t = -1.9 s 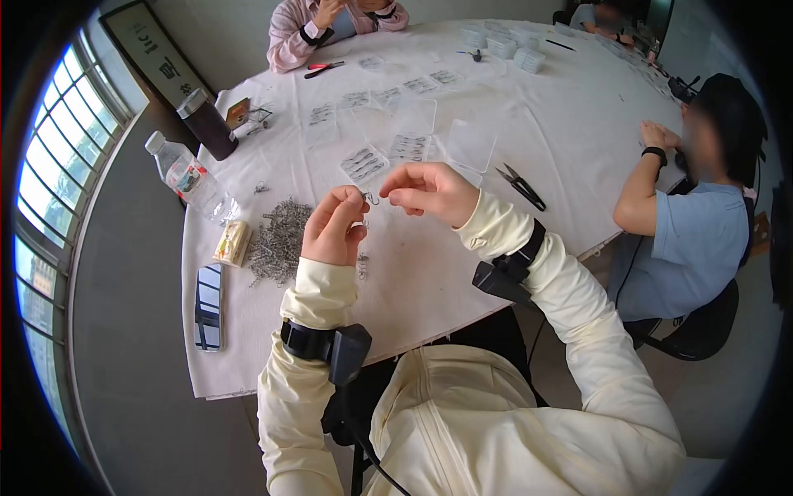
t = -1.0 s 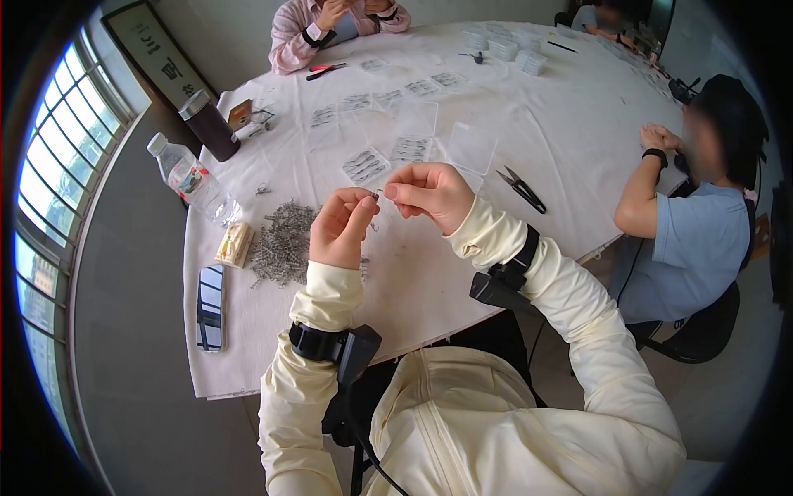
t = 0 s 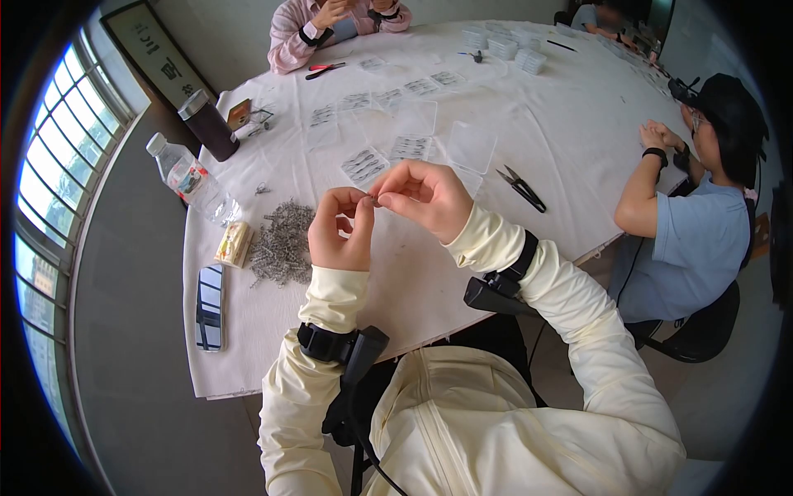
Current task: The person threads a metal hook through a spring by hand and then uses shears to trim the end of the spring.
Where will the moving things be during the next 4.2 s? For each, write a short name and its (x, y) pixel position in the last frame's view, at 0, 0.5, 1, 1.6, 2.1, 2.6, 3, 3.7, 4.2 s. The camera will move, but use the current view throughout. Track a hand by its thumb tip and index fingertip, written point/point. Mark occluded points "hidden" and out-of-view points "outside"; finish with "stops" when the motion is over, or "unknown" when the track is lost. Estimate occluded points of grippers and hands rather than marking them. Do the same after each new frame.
right hand: (387, 200)/(385, 196) (391, 198)/(388, 193) (389, 196)/(383, 190) (391, 196)/(382, 189) (387, 197)/(381, 193) (395, 183)/(391, 179) (390, 199)/(387, 193) (393, 190)/(389, 186) (394, 196)/(391, 190)

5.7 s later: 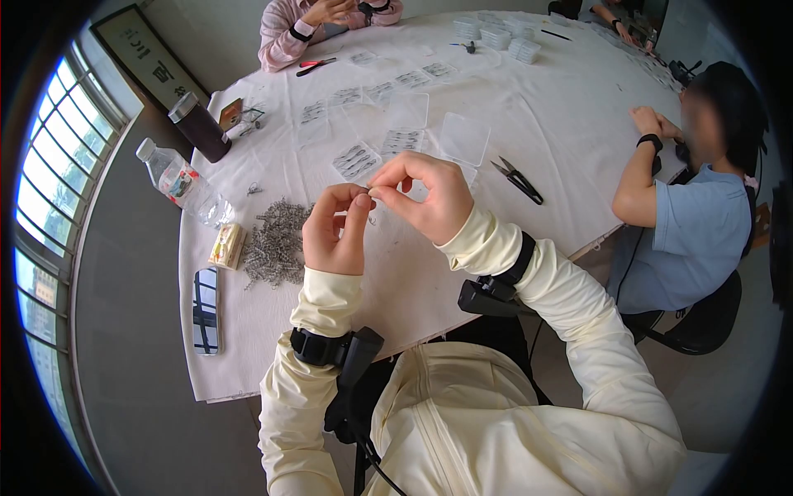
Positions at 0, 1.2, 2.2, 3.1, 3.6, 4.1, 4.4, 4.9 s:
right hand: (381, 189)/(382, 185) (382, 201)/(380, 195) (385, 204)/(382, 199) (386, 200)/(382, 194) (389, 192)/(390, 190) (379, 199)/(382, 195) (378, 201)/(384, 194) (382, 205)/(390, 202)

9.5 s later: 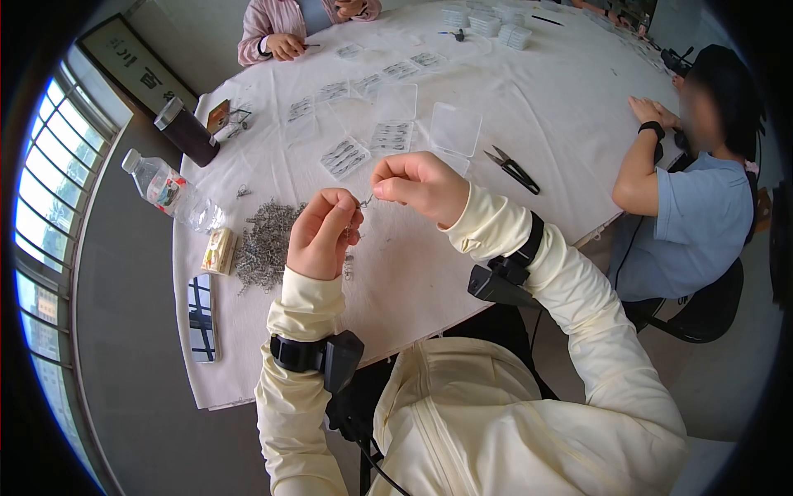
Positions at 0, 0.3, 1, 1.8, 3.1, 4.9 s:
metal hook and spring rig: (365, 202) (370, 205) (361, 209) (374, 212) (379, 217) (384, 221)
black thread shears: (515, 171) (515, 171) (515, 171) (498, 166) (422, 193) (420, 198)
left hand: (345, 199)/(352, 202) (354, 204)/(361, 204) (341, 202)/(349, 204) (357, 210)/(362, 210) (364, 214)/(364, 210) (367, 217)/(367, 213)
right hand: (377, 191)/(380, 198) (377, 193)/(381, 199) (387, 205)/(391, 200) (507, 178)/(507, 163) (435, 210)/(428, 189) (433, 210)/(419, 189)

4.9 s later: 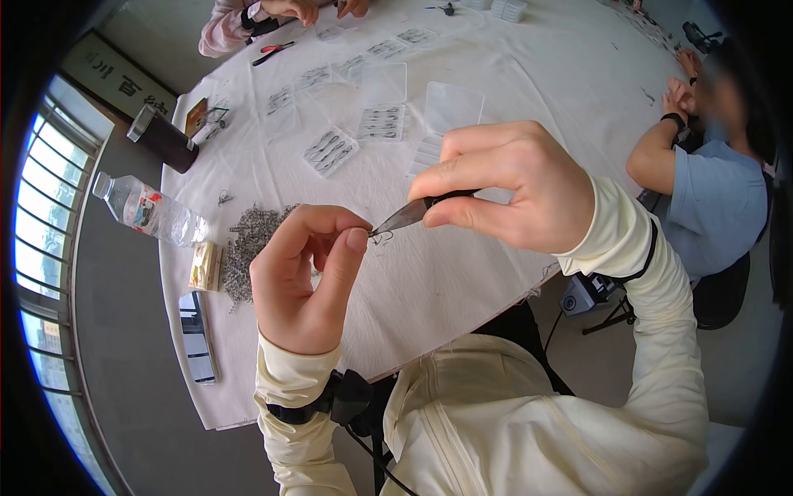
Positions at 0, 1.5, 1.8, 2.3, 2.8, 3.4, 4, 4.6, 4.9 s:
metal hook and spring rig: (378, 237) (367, 217) (350, 217) (351, 208) (356, 210) (355, 218) (362, 209) stops
black thread shears: (421, 208) (514, 191) stops
left hand: (356, 234)/(357, 229) (350, 220)/(354, 215) (335, 220)/(341, 212) (332, 212)/(343, 203) (341, 218)/(345, 209) (339, 224)/(342, 219) (347, 227)/(348, 215) (340, 217)/(350, 216) (339, 220)/(350, 216)
right hand: (439, 221)/(420, 196) (441, 205)/(423, 182) (378, 207)/(375, 198) (379, 203)/(377, 199) (381, 203)/(381, 197) (382, 204)/(384, 201) (381, 202)/(388, 198) stops

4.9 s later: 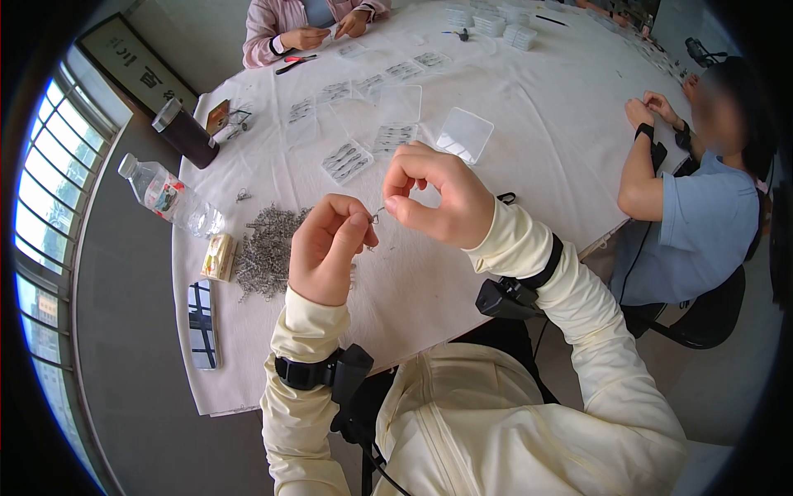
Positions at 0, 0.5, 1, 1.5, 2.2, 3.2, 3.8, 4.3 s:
right hand: (394, 205)/(403, 203) (402, 196)/(409, 196) (392, 205)/(396, 199) (387, 218)/(385, 210) (392, 211)/(391, 204) (391, 209)/(385, 201) (389, 214)/(384, 208) (391, 219)/(388, 213)

